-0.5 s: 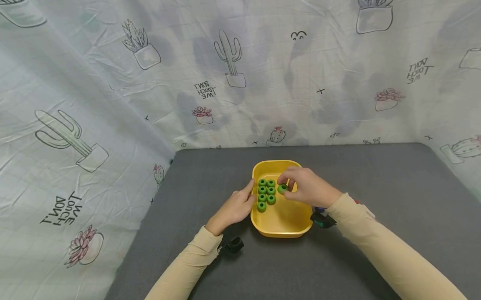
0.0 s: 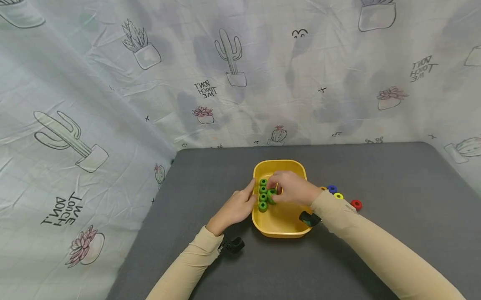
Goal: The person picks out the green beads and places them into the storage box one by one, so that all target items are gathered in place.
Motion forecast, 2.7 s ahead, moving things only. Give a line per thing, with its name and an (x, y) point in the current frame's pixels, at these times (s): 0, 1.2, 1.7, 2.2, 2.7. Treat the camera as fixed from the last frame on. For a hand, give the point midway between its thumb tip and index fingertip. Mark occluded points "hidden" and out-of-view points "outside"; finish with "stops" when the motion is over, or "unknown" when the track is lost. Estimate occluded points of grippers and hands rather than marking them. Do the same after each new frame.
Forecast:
green ring-shaped bead: (272, 194) (272, 202) stops
right hand: (268, 196) (267, 206) (267, 205) (276, 188) (297, 168)

